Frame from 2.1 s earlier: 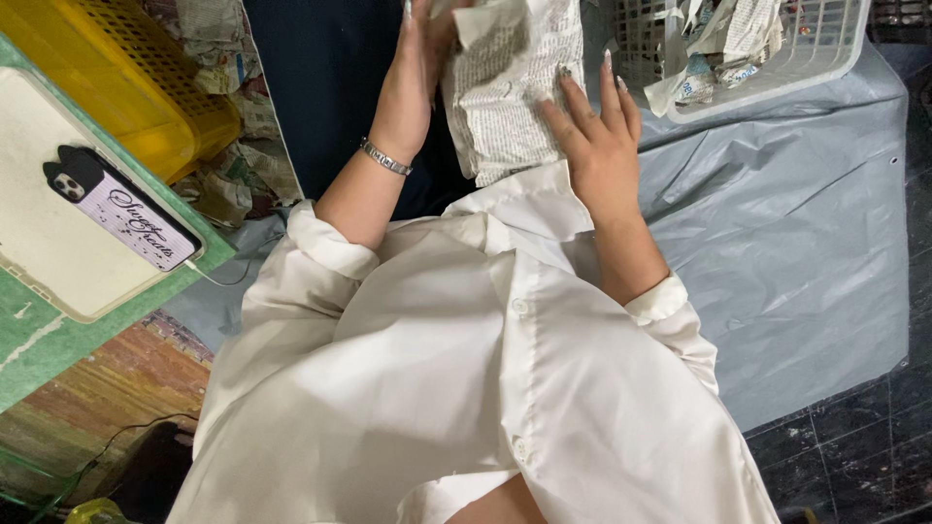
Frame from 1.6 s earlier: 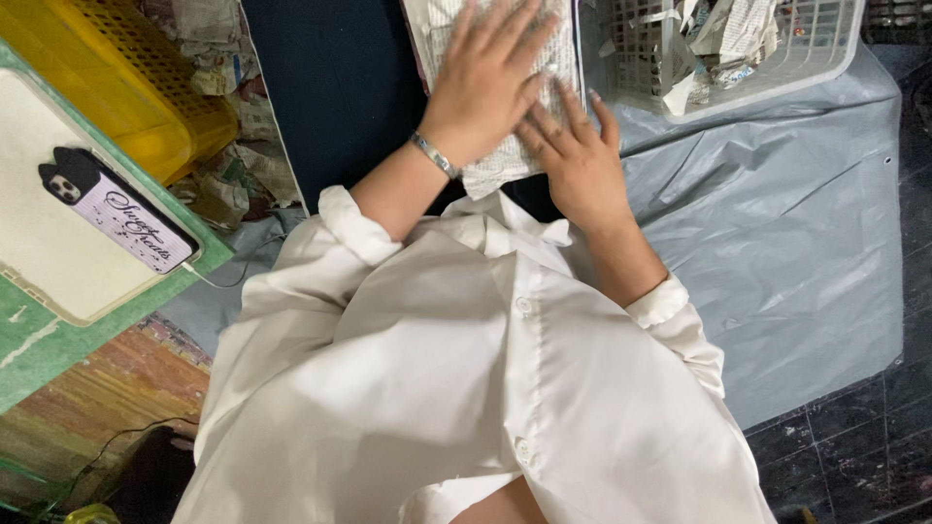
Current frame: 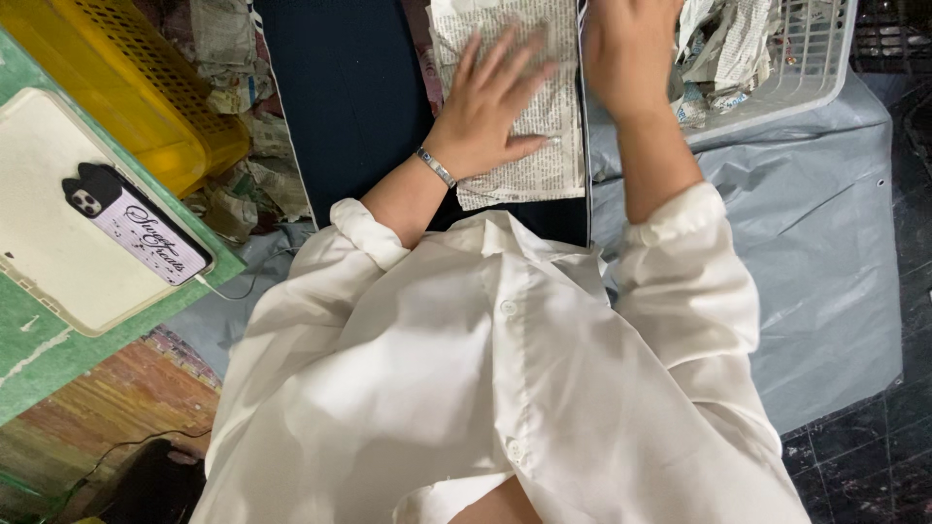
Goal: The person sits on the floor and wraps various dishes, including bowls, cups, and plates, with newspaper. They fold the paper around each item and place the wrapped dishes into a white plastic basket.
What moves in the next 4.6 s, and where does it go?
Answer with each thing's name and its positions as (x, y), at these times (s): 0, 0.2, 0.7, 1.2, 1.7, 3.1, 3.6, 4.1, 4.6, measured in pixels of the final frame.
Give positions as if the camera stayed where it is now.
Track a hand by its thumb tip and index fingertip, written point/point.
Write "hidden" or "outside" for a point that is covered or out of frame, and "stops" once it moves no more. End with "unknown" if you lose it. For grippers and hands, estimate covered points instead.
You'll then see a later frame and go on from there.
newspaper sheet: (510, 99) (512, 101) (521, 110) (536, 89) (520, 115) (540, 163) (531, 95) outside outside
left hand: (548, 144)/(560, 60) (544, 139)/(545, 42) (481, 226)/(505, 138) (523, 177)/(495, 88) (489, 163)/(501, 135) (538, 159)/(531, 62) (510, 98)/(506, 74) outside outside

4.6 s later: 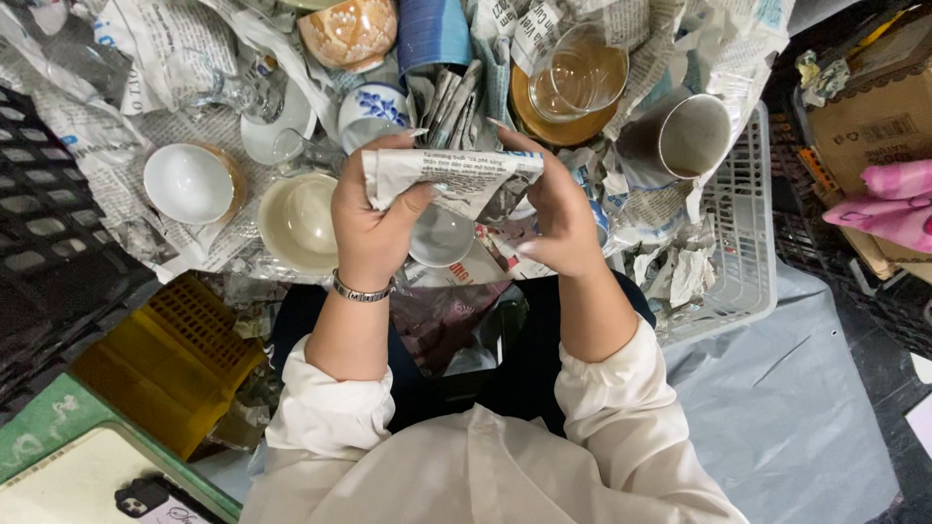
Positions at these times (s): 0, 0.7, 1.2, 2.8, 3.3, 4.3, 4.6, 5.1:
newspaper sheet: (451, 175) (497, 74) (477, 74) (464, 95) (464, 95) hidden hidden hidden
large newspaper sheet with blue headline: hidden hidden hidden hidden outside (426, 159) (448, 161) (415, 178)
stack of folded newspapers: (449, 105) (437, 111) (433, 111) (428, 118) (430, 127) hidden hidden hidden
left hand: (436, 188)/(405, 140) (423, 171)/(412, 135) (438, 170)/(438, 143) (412, 159)/(409, 132) (380, 150)/(382, 117) (379, 189)/(404, 154) (368, 186)/(403, 157) (344, 190)/(384, 161)
right hand: (510, 232)/(516, 142) (523, 137)/(530, 87) (493, 140)/(495, 72) unknown

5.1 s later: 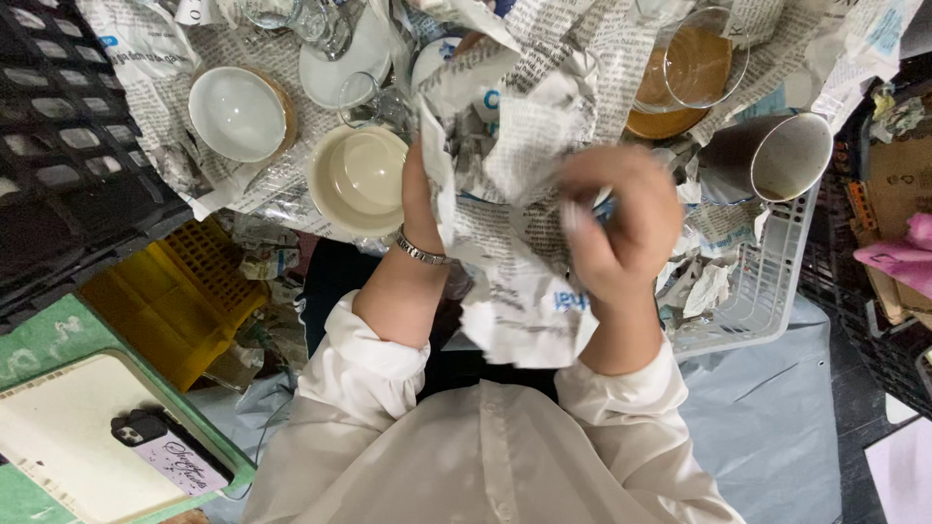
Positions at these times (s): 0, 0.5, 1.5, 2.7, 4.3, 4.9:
large newspaper sheet with blue headline: (513, 138) (487, 123) (552, 180) (494, 125) (423, 55) (467, 32)
small torn newspaper sheet: (524, 298) (483, 279) hidden hidden hidden (504, 261)
left hand: (417, 123)/(465, 98) (382, 143)/(436, 95) (470, 137)/(531, 99) (404, 129)/(459, 102) (351, 88)/(413, 37) (322, 71)/(392, 19)
right hand: (554, 227)/(553, 177) (563, 237)/(568, 219) (557, 165)/(587, 144) (557, 134)/(602, 98) (692, 149)/(701, 156) unknown

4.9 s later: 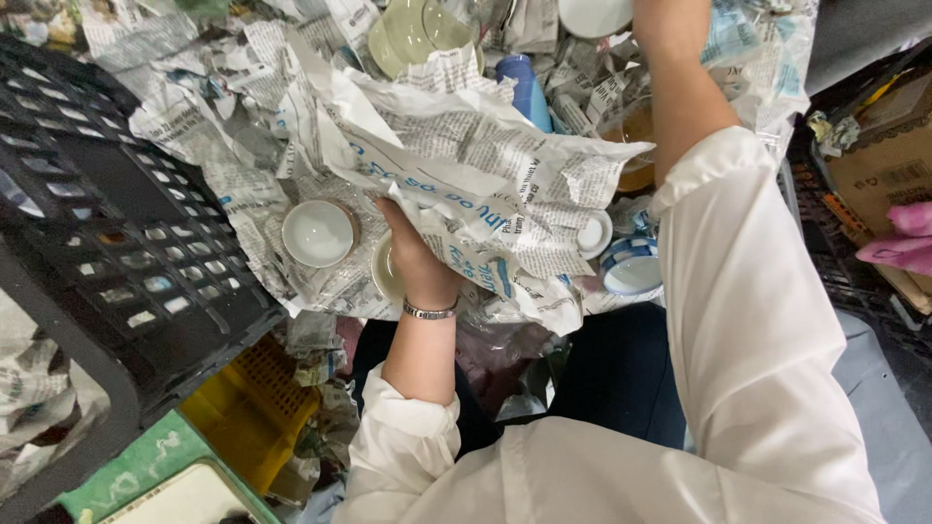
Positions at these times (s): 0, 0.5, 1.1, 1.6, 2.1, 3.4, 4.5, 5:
large newspaper sheet with blue headline: (459, 160) (522, 228) (595, 399) (693, 431) (577, 373) (566, 429) (571, 420) (587, 419)
small torn newspaper sheet: (532, 303) (524, 349) (528, 393) (532, 431) (579, 454) hidden hidden hidden
left hand: (377, 204)/(410, 170) (425, 228)/(457, 207) (531, 357)/(562, 340) (510, 413)/(468, 355) (538, 347)/(515, 316) (538, 444)/(548, 407) (517, 503)/(535, 446) (544, 430)/(559, 428)

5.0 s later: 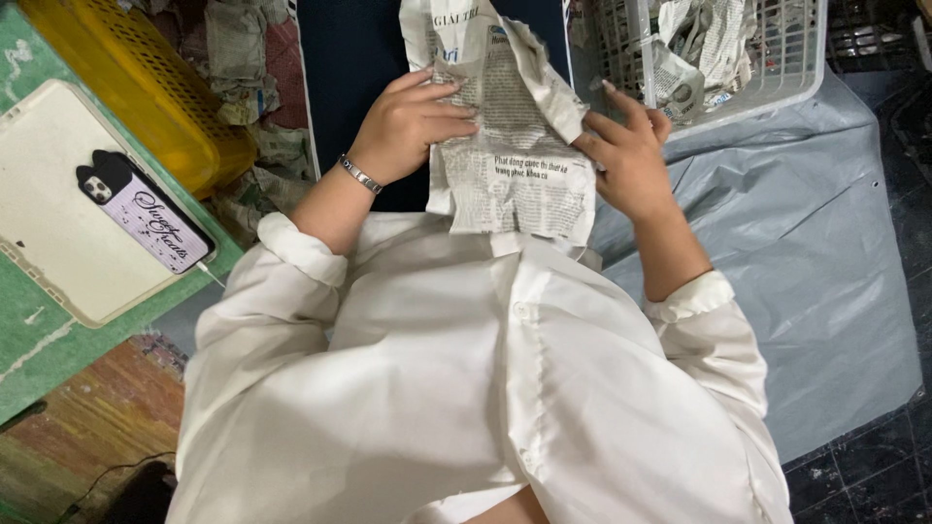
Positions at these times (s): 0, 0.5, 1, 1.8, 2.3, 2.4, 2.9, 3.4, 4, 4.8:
large newspaper sheet with blue headline: (510, 131) (509, 91) (509, 79) (510, 79) (553, 60) (553, 61) (513, 71) (516, 87) (538, 86) hidden
left hand: (456, 130)/(473, 130) (467, 146)/(471, 109) (462, 93)/(451, 102) (545, 134)/(531, 57) (543, 118)/(537, 55) (535, 133)/(525, 71) (517, 149)/(491, 70) (494, 168)/(528, 116) (522, 98)/(502, 109) outside
right hand: (581, 151)/(568, 134) (569, 137)/(567, 124) (585, 83)/(577, 78) (609, 88)/(597, 83) (602, 80)/(597, 69) (604, 88)/(608, 64) (553, 135)/(527, 96) (593, 150)/(557, 110) (571, 111)/(581, 108) unknown

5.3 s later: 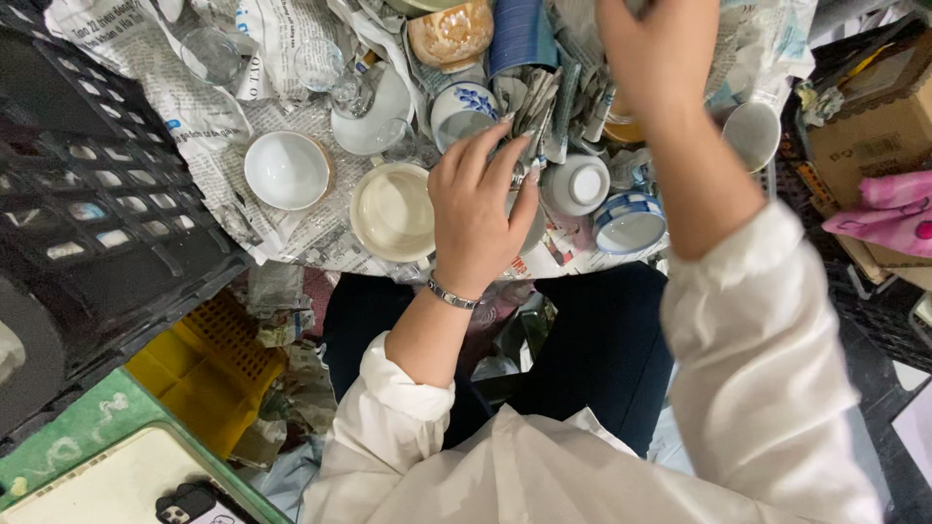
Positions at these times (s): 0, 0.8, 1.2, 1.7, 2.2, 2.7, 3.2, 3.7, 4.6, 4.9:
stack of folded newspapers: (550, 114) (561, 110) (550, 117) (550, 115) (550, 104) (569, 108) (581, 134) (536, 134) (542, 124) (536, 125)
left hand: (530, 176)/(525, 136) (542, 207)/(552, 156) (534, 218)/(547, 156) (539, 215)/(545, 155) (530, 219)/(540, 162) (540, 218)/(557, 175) (518, 196)/(520, 168) (520, 195)/(530, 162) (521, 199)/(535, 178) (509, 188)/(520, 164)
right hand: outside (549, 163)/(577, 138) (541, 167)/(566, 134) (544, 157)/(566, 128) (553, 148)/(574, 129) (608, 132)/(626, 106) (618, 155)/(652, 148) (544, 163)/(574, 145) (534, 123)/(613, 85) (570, 112)/(614, 76)

